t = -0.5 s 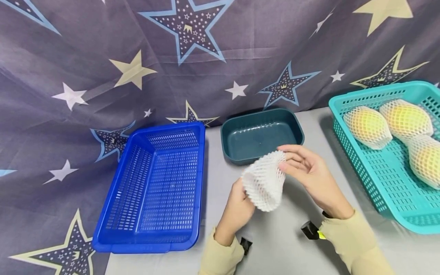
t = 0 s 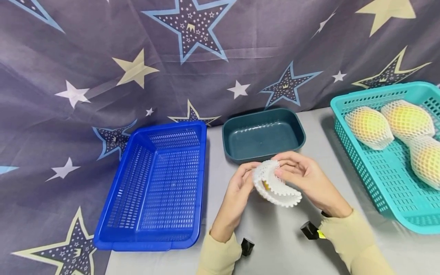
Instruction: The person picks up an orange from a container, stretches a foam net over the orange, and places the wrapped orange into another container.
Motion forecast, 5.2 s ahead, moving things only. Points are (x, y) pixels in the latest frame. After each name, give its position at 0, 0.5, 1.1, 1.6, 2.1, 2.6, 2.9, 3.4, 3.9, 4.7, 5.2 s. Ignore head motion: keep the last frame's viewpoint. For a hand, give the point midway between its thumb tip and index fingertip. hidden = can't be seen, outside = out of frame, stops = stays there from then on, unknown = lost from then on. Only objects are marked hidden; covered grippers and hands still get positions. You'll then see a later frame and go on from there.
white foam net sleeve: (275, 184) (275, 176) (271, 172) (269, 172) (269, 174) (267, 176) (267, 176) (268, 178) (269, 180) (268, 177) (268, 172)
orange: (270, 185) (270, 185) (270, 185) (270, 185) (270, 185) (270, 185) (270, 185) (270, 185) (270, 183) (269, 180) (268, 174)
left hand: (253, 167) (251, 167) (249, 168) (249, 172) (248, 178) (247, 177) (247, 174) (258, 179) (258, 183) (259, 182) (255, 174)
right hand: (268, 166) (271, 163) (276, 163) (276, 166) (277, 171) (276, 170) (276, 167) (268, 177) (271, 182) (270, 179) (272, 170)

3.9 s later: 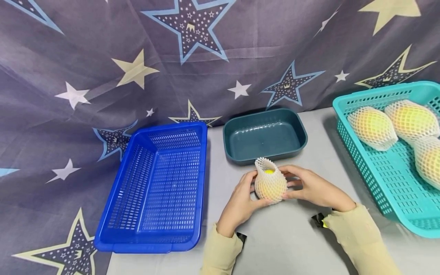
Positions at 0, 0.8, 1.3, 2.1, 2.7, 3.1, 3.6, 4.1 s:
white foam net sleeve: (270, 181) (270, 179) (269, 174) (269, 173) (278, 169) (293, 167) (318, 165) (345, 166)
orange: (271, 184) (270, 181) (269, 175) (270, 174) (279, 169) (293, 166) (318, 165) (346, 166)
left hand: (259, 184) (260, 183) (256, 175) (257, 174) (265, 170) (278, 168) (301, 167) (326, 167)
right hand: (272, 183) (271, 180) (273, 171) (267, 170) (276, 163) (290, 161) (311, 160) (338, 159)

